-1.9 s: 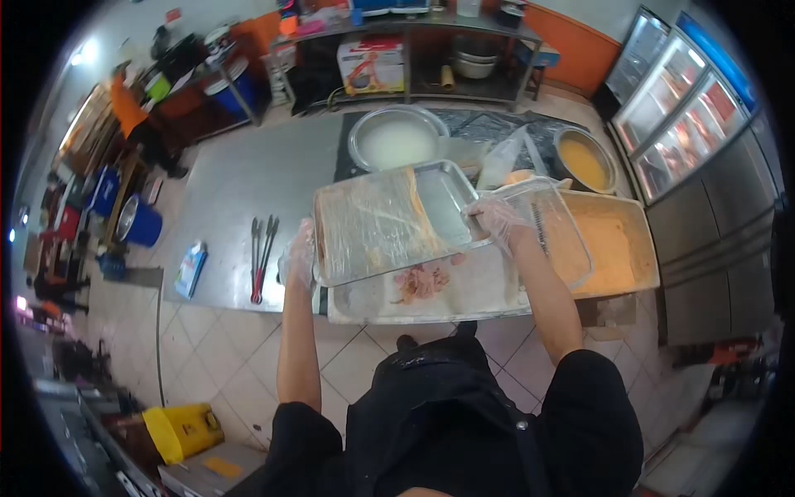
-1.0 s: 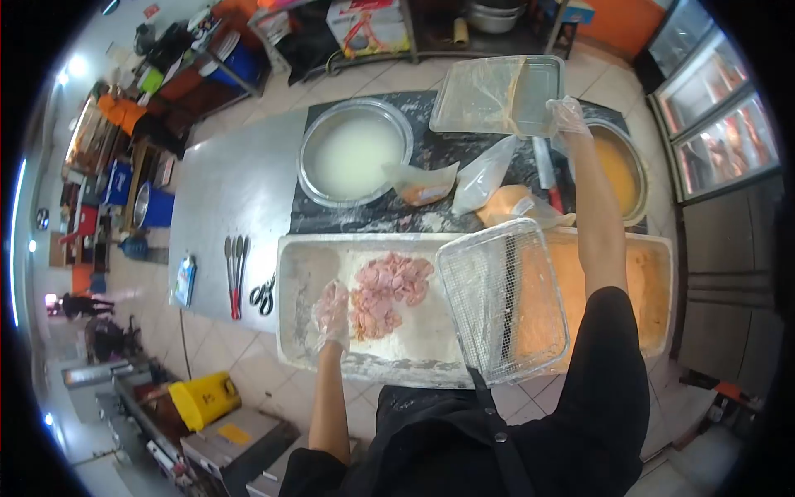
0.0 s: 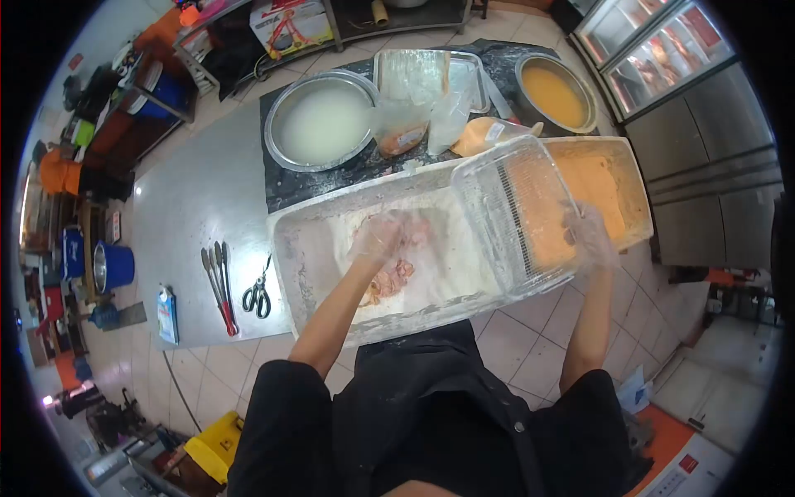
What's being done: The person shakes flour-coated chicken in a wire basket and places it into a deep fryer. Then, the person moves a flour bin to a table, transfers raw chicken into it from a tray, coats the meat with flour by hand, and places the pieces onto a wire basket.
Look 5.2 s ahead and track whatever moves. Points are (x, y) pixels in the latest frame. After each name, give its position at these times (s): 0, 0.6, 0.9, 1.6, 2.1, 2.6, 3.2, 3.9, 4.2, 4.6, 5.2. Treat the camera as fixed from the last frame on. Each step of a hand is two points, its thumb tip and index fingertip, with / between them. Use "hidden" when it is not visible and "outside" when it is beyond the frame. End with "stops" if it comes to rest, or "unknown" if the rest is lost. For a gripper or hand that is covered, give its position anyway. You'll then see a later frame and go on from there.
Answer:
pile of raw chicken pieces: (390, 261) (393, 249) (401, 253) (402, 259) (393, 248) (400, 269) (400, 260) (397, 242) (391, 255) (396, 274) (394, 273)
left hand: (397, 235)/(402, 219) (344, 240)/(340, 241) (348, 219)/(347, 229) (371, 244)/(359, 237) (343, 211)/(347, 218) (375, 258)/(373, 253) (359, 269)/(355, 285) (341, 236)/(335, 243) (342, 220)/(350, 236) (361, 248)/(367, 252) (370, 264)/(372, 271)
right hand: (567, 214)/(563, 209) (532, 200)/(526, 194) (420, 221)/(419, 213) (394, 244)/(390, 238) (386, 205)/(386, 207) (383, 263)/(382, 259) (419, 268)/(415, 253) (406, 208)/(418, 216) (378, 218)/(378, 214) (379, 262)/(380, 257) (379, 287)/(371, 273)

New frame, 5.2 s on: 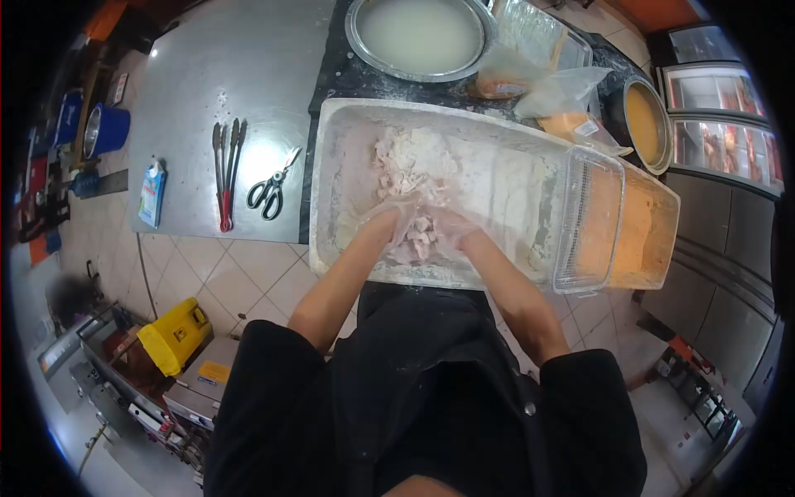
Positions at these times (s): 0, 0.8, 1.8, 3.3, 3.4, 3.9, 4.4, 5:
pile of raw chicken pieces: (419, 209) (428, 182) (426, 205) (424, 204) (426, 199) (423, 197) (429, 176) (431, 194)
left hand: (420, 200)/(416, 207) (401, 131)/(401, 147) (409, 200)/(402, 199) (419, 196)/(404, 189) (420, 186)/(404, 165) (415, 210)/(414, 207) (395, 165)/(388, 168) (392, 173)/(392, 185)
right hand: (423, 229)/(417, 210) (459, 149)/(460, 139) (462, 203)/(452, 193) (433, 189)/(437, 184) (440, 179)/(435, 165) (435, 204)/(442, 199) (480, 167)/(471, 165) (479, 174)/(473, 173)

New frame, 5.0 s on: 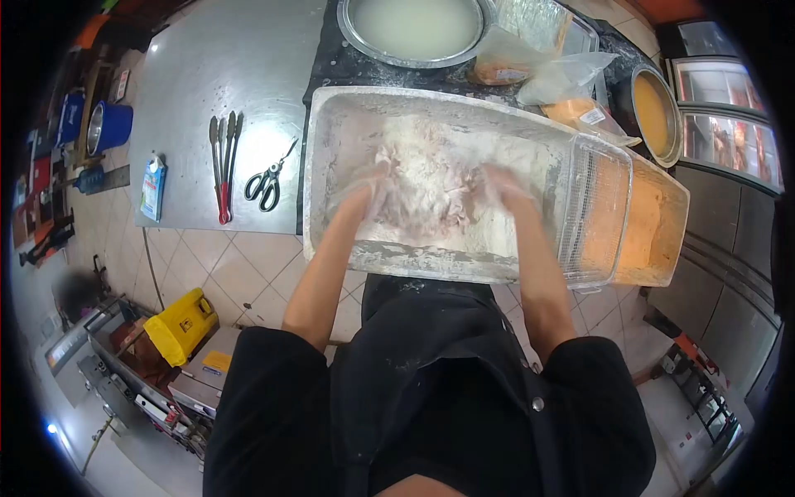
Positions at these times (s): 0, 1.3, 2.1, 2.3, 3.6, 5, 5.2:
pile of raw chicken pieces: (429, 184) (434, 174) (424, 196) (423, 174) (375, 199) (419, 177) (421, 190)
left hand: (387, 162)/(389, 174) (392, 125)/(387, 139) (456, 190)/(458, 179) (474, 181)/(474, 169) (364, 206)/(365, 184) (393, 154)/(384, 154) (406, 161)/(393, 168)
right hand: (479, 163)/(473, 161) (473, 140)/(472, 135) (470, 177)/(465, 176) (451, 172)/(451, 168) (336, 226)/(345, 214) (460, 168)/(461, 154) (437, 181)/(435, 171)

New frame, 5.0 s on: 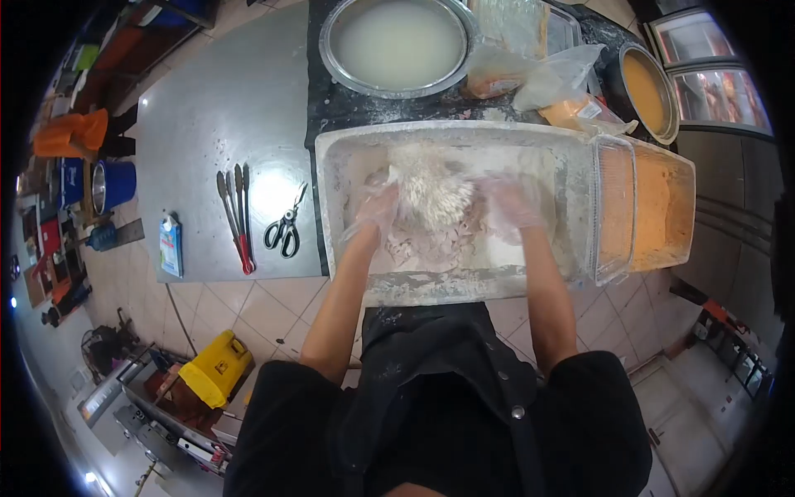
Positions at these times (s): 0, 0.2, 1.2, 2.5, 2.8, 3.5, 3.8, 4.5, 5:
left hand: (403, 188)/(394, 187) (417, 192)/(405, 199) (420, 208)/(409, 194) (407, 209)/(417, 224) (419, 222)/(422, 230) (419, 206)/(403, 200) (408, 151)/(401, 160) (420, 205)/(410, 209) (420, 219)/(411, 224)
right hand: (471, 193)/(469, 177) (450, 205)/(446, 195) (454, 191)/(457, 172) (461, 215)/(462, 197) (441, 235)/(430, 224) (469, 192)/(461, 181) (446, 152)/(445, 147) (440, 210)/(437, 203) (435, 219)/(429, 216)

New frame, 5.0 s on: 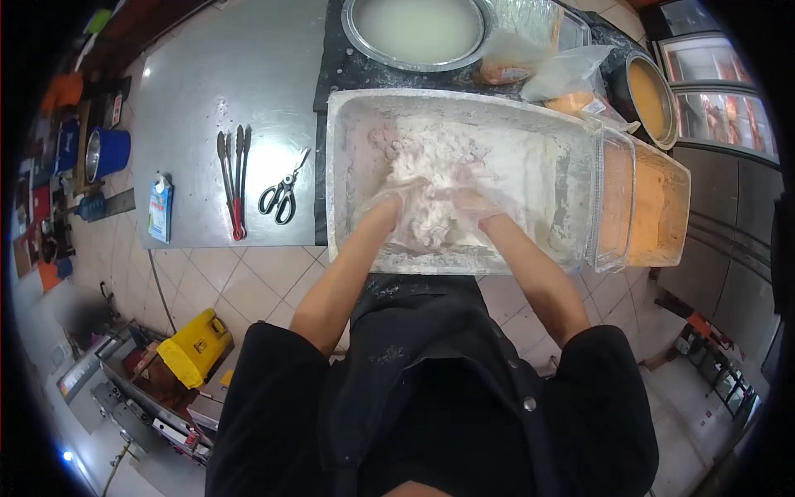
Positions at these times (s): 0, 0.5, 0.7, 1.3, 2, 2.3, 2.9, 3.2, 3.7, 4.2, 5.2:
rectangular wire basket: (612, 200) (612, 200) (612, 200) (612, 200) (612, 200) (612, 200) (610, 221) (576, 217) (579, 227) (524, 205) (497, 198)
pile of raw chicken pieces: (429, 184) (438, 179) (439, 170) (437, 178) (441, 176) (441, 161) (430, 166) (430, 166) (437, 173) (428, 172) (446, 177)
left hand: (425, 187)/(415, 195) (406, 133)/(409, 140) (422, 115)/(421, 132) (429, 174)/(409, 179) (497, 202)/(501, 166) (500, 178)/(506, 151) (524, 170)/(523, 167) (501, 186)/(499, 185) (446, 209)/(430, 176) (438, 191)/(424, 159) (381, 158)/(416, 157)
right hand: (439, 191)/(432, 191) (497, 138)/(490, 137) (448, 134)/(442, 128) (453, 186)/(450, 178) (576, 203)/(570, 194) (661, 229)/(653, 230) (654, 199)/(652, 191) (667, 209)/(662, 185) (625, 232)/(639, 202) (551, 235)/(556, 217) (564, 226)/(571, 200)

